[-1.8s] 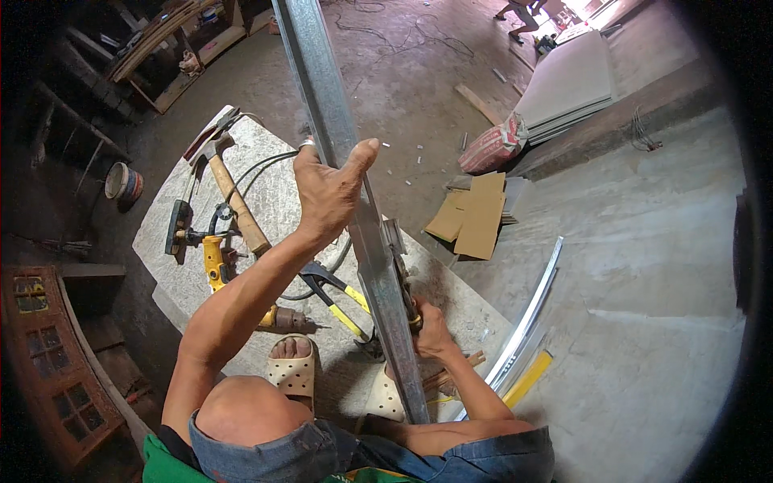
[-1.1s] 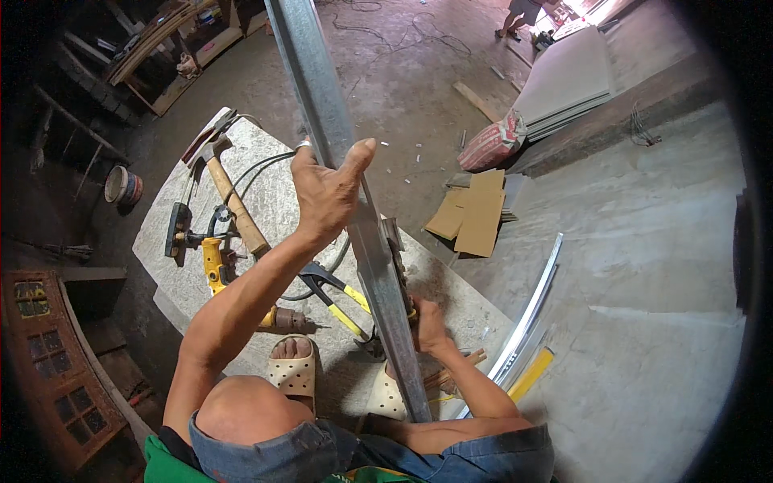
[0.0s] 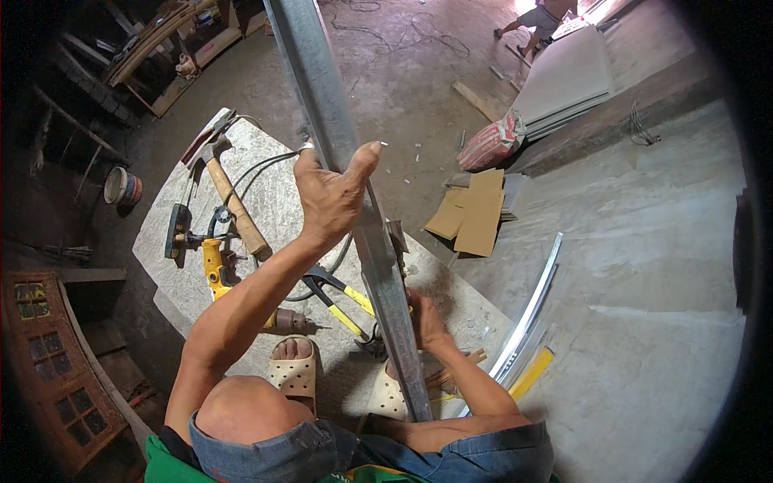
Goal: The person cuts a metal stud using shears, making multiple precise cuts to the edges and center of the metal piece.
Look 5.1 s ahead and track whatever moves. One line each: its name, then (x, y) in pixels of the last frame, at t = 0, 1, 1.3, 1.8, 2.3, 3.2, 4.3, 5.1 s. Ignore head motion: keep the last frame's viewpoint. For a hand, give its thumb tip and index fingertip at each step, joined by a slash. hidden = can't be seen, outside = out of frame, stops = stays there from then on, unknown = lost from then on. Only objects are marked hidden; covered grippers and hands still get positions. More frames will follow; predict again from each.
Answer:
galvanized metal stud: (366, 220) (365, 220) (366, 222) (368, 221) (397, 218) (274, 110) (30, 299) (324, 286)
yellow-handled metal shears: (402, 275) (401, 263) (402, 267) (406, 285) (427, 272) (538, 256) (542, 249) (496, 334)
left hand: (375, 142)/(360, 155) (377, 142)/(361, 152) (377, 145)/(364, 156) (376, 142)/(361, 156) (412, 139)/(397, 149) outside unknown
right hand: (403, 302)/(397, 295) (393, 298)/(390, 288) (390, 304)/(392, 292) (390, 317)/(392, 283) (410, 296)/(419, 278) (523, 280)/(539, 273) (520, 275)/(531, 276) (475, 346)/(485, 342)

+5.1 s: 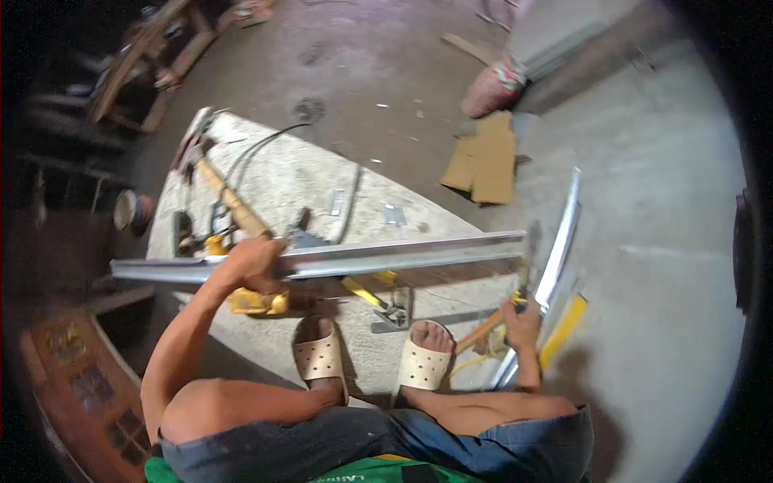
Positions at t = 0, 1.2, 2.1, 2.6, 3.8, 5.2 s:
galvanized metal stud: (332, 260) (378, 247) (396, 248) (376, 259) (347, 271) (468, 198)
yellow-handled metal shears: (523, 284) (478, 323) (483, 341) (467, 323) (453, 321) (472, 261)
left hand: (276, 285)/(273, 257) (460, 243)/(447, 214) (506, 255)/(483, 257) (471, 256)/(451, 255) (444, 269)/(446, 259) (465, 223)/(455, 203)
right hand: (502, 299)/(513, 294) (461, 354)/(471, 340) (475, 371)/(483, 347) (461, 364)/(470, 335) (445, 341)/(457, 330) (463, 297)/(472, 296)

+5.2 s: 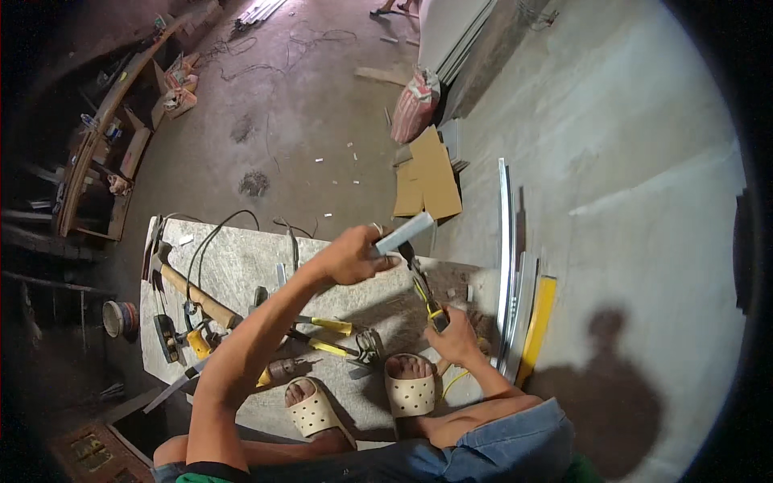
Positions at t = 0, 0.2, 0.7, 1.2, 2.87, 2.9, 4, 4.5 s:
galvanized metal stud: (393, 238) (320, 290) (322, 294) (405, 253) (328, 302) (328, 302) (242, 348) (243, 354)
yellow-handled metal shears: (424, 290) (424, 292) (426, 290) (430, 302) (431, 307) (431, 307) (432, 316) (438, 321)
left hand: (395, 262)/(384, 246) (394, 256)/(377, 258) (397, 262)/(383, 259) (406, 274)/(391, 263) (397, 244)/(394, 270) (398, 246)/(393, 271) (418, 271)/(397, 280) (414, 279)/(397, 284)
right hand: (425, 325)/(436, 320) (429, 332)/(437, 319) (435, 328)/(444, 320) (432, 332)/(441, 321) (438, 349)/(440, 319) (438, 349)/(440, 319) (431, 341)/(439, 331) (433, 352)/(441, 336)

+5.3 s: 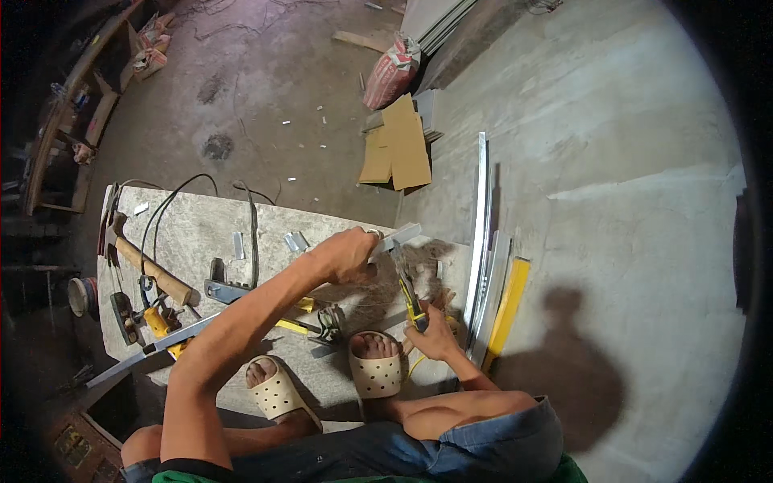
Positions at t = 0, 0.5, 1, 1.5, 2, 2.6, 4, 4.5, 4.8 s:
galvanized metal stud: (205, 324) (226, 311) (227, 313) (229, 316) (228, 298) (236, 300) (404, 240) (402, 248) (215, 320)
yellow-handled metal shears: (408, 293) (418, 299) (417, 302) (413, 305) (421, 305) (420, 301) (423, 298) (430, 305) (432, 306)
left hand: (368, 267)/(371, 246) (370, 271)/(368, 256) (368, 276)/(368, 261) (364, 276)/(373, 255) (373, 254)/(364, 238) (373, 253)/(369, 241) (389, 258)/(384, 241) (399, 266)/(387, 247) (407, 256)/(383, 256)
right hand: (405, 324)/(412, 306) (416, 339)/(422, 323) (413, 338)/(421, 332) (410, 331)/(420, 331) (417, 344)/(421, 332) (419, 336)/(426, 314) (421, 336)/(430, 297) (426, 340)/(436, 300) (428, 345)/(434, 312)

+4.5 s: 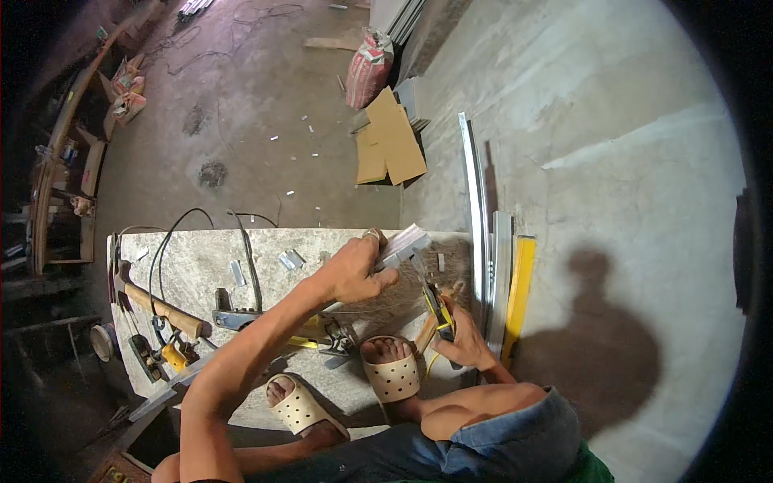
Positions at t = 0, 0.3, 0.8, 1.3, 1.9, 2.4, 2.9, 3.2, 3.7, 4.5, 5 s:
galvanized metal stud: (394, 250) (224, 351) (269, 324) (279, 322) (277, 313) (280, 314) (279, 318) (279, 318) (279, 321) stops
yellow-handled metal shears: (435, 302) (436, 302) (445, 309) (445, 318) (463, 310) (498, 275) (483, 257) (490, 251) stops
left hand: (393, 269)/(379, 252) (399, 258)/(377, 261) (399, 265)/(377, 254) (401, 263)/(377, 241) (371, 275)/(363, 231) (374, 281)/(362, 252) (372, 273)/(367, 241) (373, 282)/(369, 240) (373, 284)/(371, 241) (373, 286)/(371, 245) (373, 285)/(373, 249)
right hand: (435, 338)/(440, 295) (438, 342)/(440, 308) (450, 351)/(458, 329) (445, 353)/(452, 353) (462, 348)/(464, 330) (511, 307)/(508, 264) (515, 285)/(503, 248) (524, 278)/(505, 248) (527, 271)/(510, 251) (524, 273)/(510, 259) (526, 268)/(506, 250)

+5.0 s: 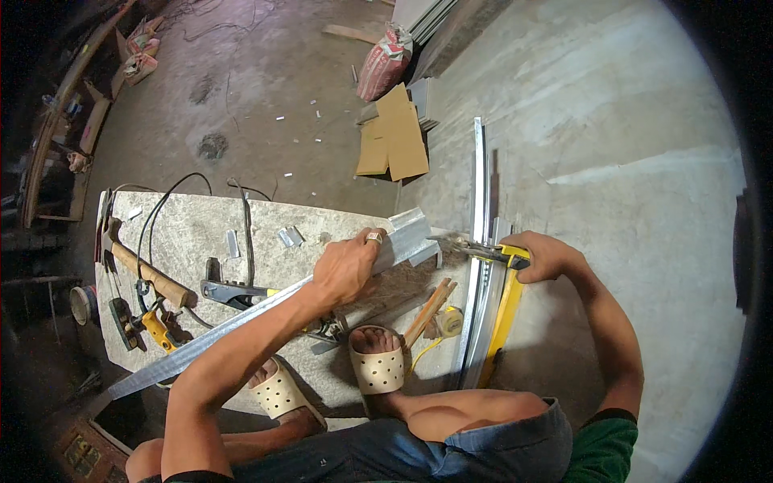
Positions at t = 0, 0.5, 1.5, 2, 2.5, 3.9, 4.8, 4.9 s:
galvanized metal stud: (272, 303) (243, 315) (177, 267) (206, 290) (227, 288) (259, 280) (267, 291) (266, 292)
yellow-handled metal shears: (486, 251) (483, 248) (410, 241) (412, 204) (369, 181) (374, 195) (294, 260) (290, 252)
left hand: (371, 272)/(375, 236) (367, 271)/(369, 240) (252, 102)/(208, 164) (194, 144)/(188, 207) (225, 163)/(225, 207) (255, 202)/(258, 206) (307, 215)/(292, 214) (313, 222)/(296, 214)
right hand: (523, 274)/(505, 255) (522, 270)/(501, 248) (389, 262)/(381, 249) (386, 249)/(382, 225) (349, 233)/(357, 236) (395, 257)/(423, 200) (269, 287)/(295, 240) (258, 282)/(290, 233)

